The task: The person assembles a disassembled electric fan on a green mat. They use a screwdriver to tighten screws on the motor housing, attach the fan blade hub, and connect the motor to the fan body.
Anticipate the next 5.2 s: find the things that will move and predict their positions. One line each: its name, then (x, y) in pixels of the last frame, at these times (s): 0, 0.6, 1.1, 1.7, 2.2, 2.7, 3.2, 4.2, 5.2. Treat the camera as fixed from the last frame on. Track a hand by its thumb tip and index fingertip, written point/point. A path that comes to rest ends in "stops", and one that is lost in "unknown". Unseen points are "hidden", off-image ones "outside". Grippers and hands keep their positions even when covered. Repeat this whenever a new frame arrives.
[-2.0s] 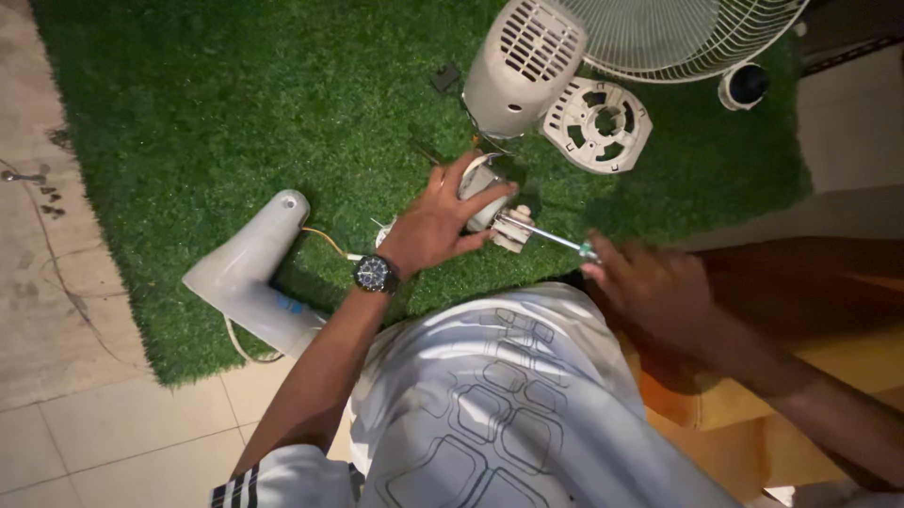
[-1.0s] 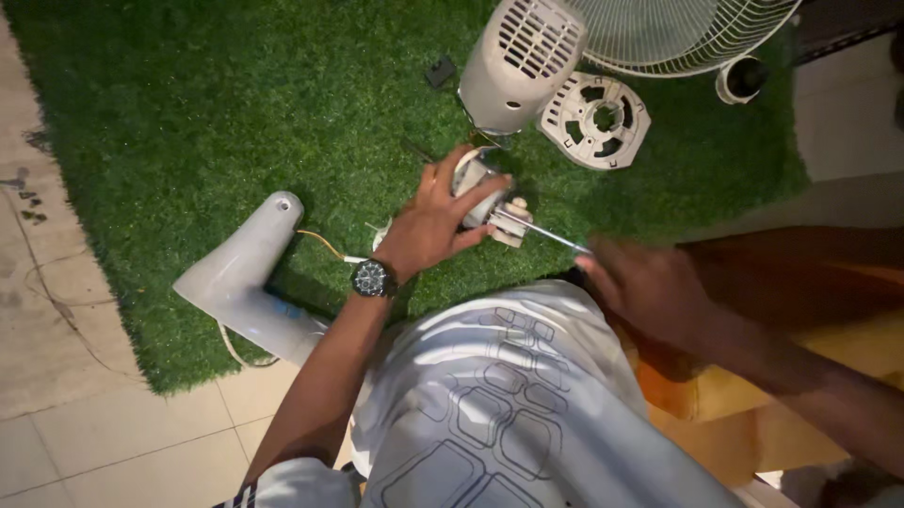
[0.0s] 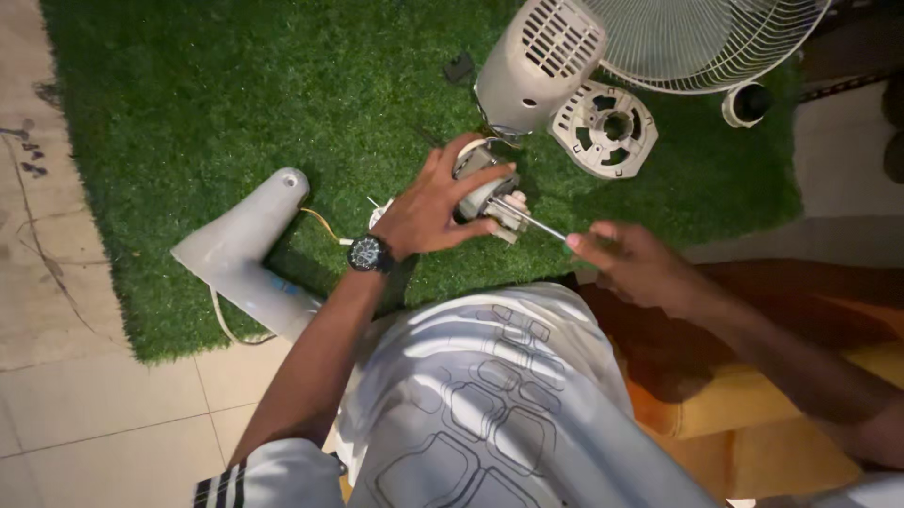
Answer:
green-handled screwdriver: (565, 238) (565, 248) (562, 250) (565, 237) (616, 254) (633, 224) (616, 223) (627, 232) (522, 144)
metal fan motor with gearbox: (487, 186) (497, 183) (495, 185) (496, 184) (475, 192) (504, 215) (484, 186) (481, 181) (360, 126)
white plastic pivot bracket: (381, 214) (381, 214) (381, 214) (381, 214) (381, 214) (381, 214) (381, 214) (381, 214) (355, 214)
left hand: (496, 221)/(509, 170) (493, 133)/(491, 133) (489, 135)/(488, 133) (494, 132)/(495, 129) (488, 268)/(518, 218) (511, 229)/(525, 182) (515, 240)/(531, 226) (492, 239)/(523, 208) (367, 148)/(339, 94)
right hand: (577, 247)/(582, 264) (569, 275)/(584, 258) (573, 268)/(577, 264) (579, 245)/(573, 263) (632, 269)/(617, 279) (652, 241)/(637, 249) (635, 246)/(622, 252) (645, 252)/(633, 255) (541, 186)/(561, 152)

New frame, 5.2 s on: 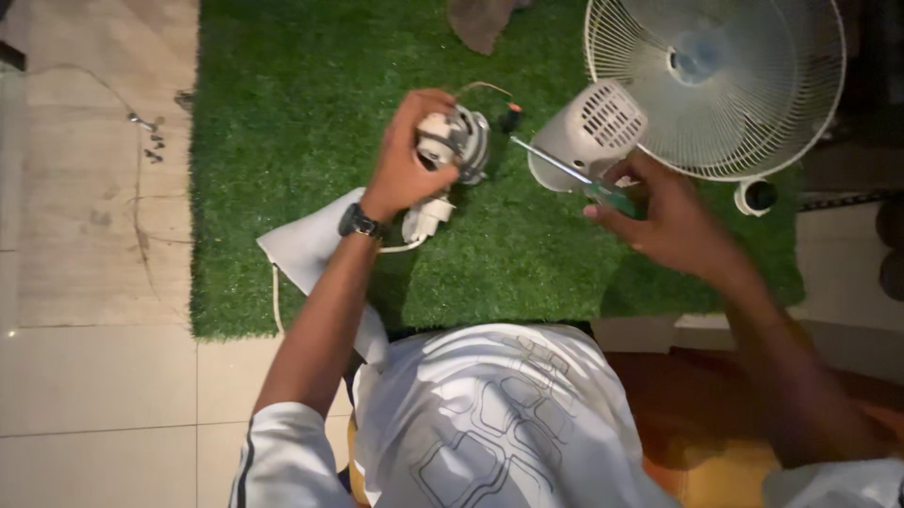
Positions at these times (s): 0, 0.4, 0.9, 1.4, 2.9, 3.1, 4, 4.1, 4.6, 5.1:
green-handled screwdriver: (579, 176) (519, 156) (474, 136) (461, 126) (463, 117) (466, 112) (462, 111) (459, 112) (449, 114) (400, 130)
metal fan motor with gearbox: (455, 143) (435, 142) (433, 141) (430, 144) (428, 146) (429, 146) (429, 145) (430, 145) (429, 144) (422, 152)
left hand: (456, 160)/(446, 116) (435, 129)/(431, 121) (439, 132)/(430, 126) (435, 132)/(428, 124) (433, 132)/(428, 125) (434, 133)/(428, 125) (434, 134)/(428, 127) (434, 135)/(428, 128) (434, 133)/(428, 125) (428, 148)/(429, 131)
right hand: (592, 210)/(609, 189) (543, 181)/(541, 150) (493, 152)/(505, 127) (476, 152)/(507, 115) (470, 120)/(492, 90) (473, 120)/(492, 91) (474, 118)/(503, 96) (460, 122)/(489, 90) (457, 131)/(498, 107) (379, 166)/(393, 152)

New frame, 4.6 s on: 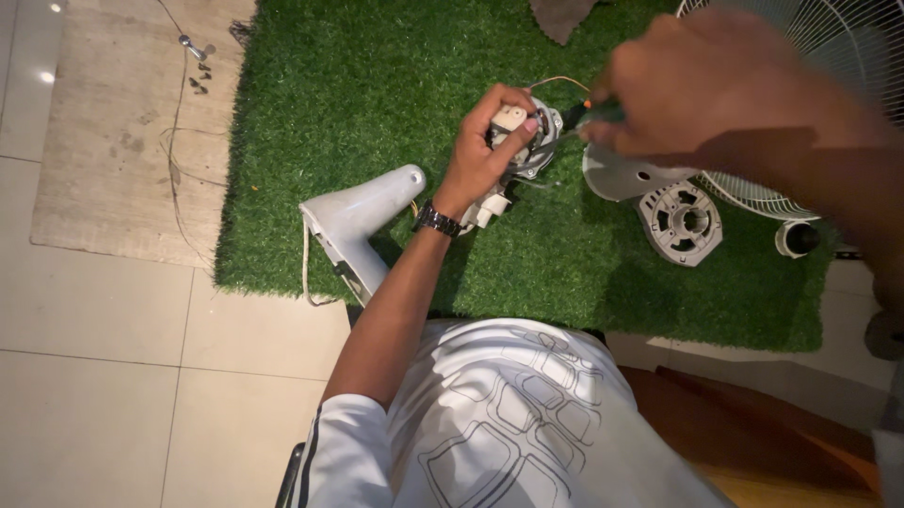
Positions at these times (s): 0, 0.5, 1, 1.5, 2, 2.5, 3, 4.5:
green-handled screwdriver: (590, 119) (544, 126) (549, 110) (527, 115) hidden hidden hidden hidden
metal fan motor with gearbox: (525, 135) (509, 141) (505, 133) (509, 134) (511, 149) (514, 145) (509, 142) (517, 141)
left hand: (535, 125)/(529, 115) (517, 137)/(522, 120) (529, 128)/(523, 106) (525, 126)/(521, 98) (532, 132)/(531, 106) (535, 139)/(531, 108) stops
right hand: (600, 140)/(645, 123) (512, 160)/(528, 148) (503, 85)/(526, 128) (516, 76)/(522, 130) (493, 114)/(508, 151) (507, 130)/(520, 162) (512, 107)/(496, 113) (532, 183)/(526, 121)

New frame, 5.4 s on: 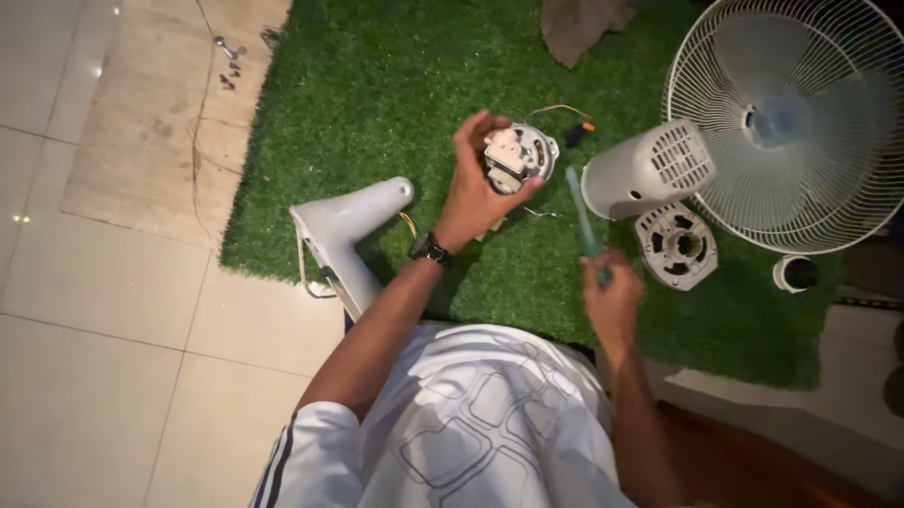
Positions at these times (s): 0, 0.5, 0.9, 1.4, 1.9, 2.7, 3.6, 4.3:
green-handled screwdriver: (586, 230) (574, 253) stops
metal fan motor with gearbox: (518, 157) (512, 171) (512, 168) (533, 206) (528, 218) (547, 221) stops
white L-shaped fan neck: (336, 229) (336, 229) (336, 229) (306, 248) (344, 243) stops
white plastic pivot bracket: hidden hidden (488, 214) hidden hidden (481, 169) stops
left hand: (540, 184)/(495, 121) (526, 213)/(481, 136) (490, 232)/(476, 189) (470, 234)/(493, 180) (480, 204)/(495, 191) (533, 234)/(544, 228) (538, 227)/(547, 227) (546, 231)/(548, 228)
right hand: (583, 264)/(597, 262) (514, 207)/(481, 146) (515, 201)/(492, 139) (538, 215)/(563, 166) (554, 220)/(557, 191) (573, 218)/(558, 195) (553, 249)/(559, 214) (551, 249)/(558, 215)

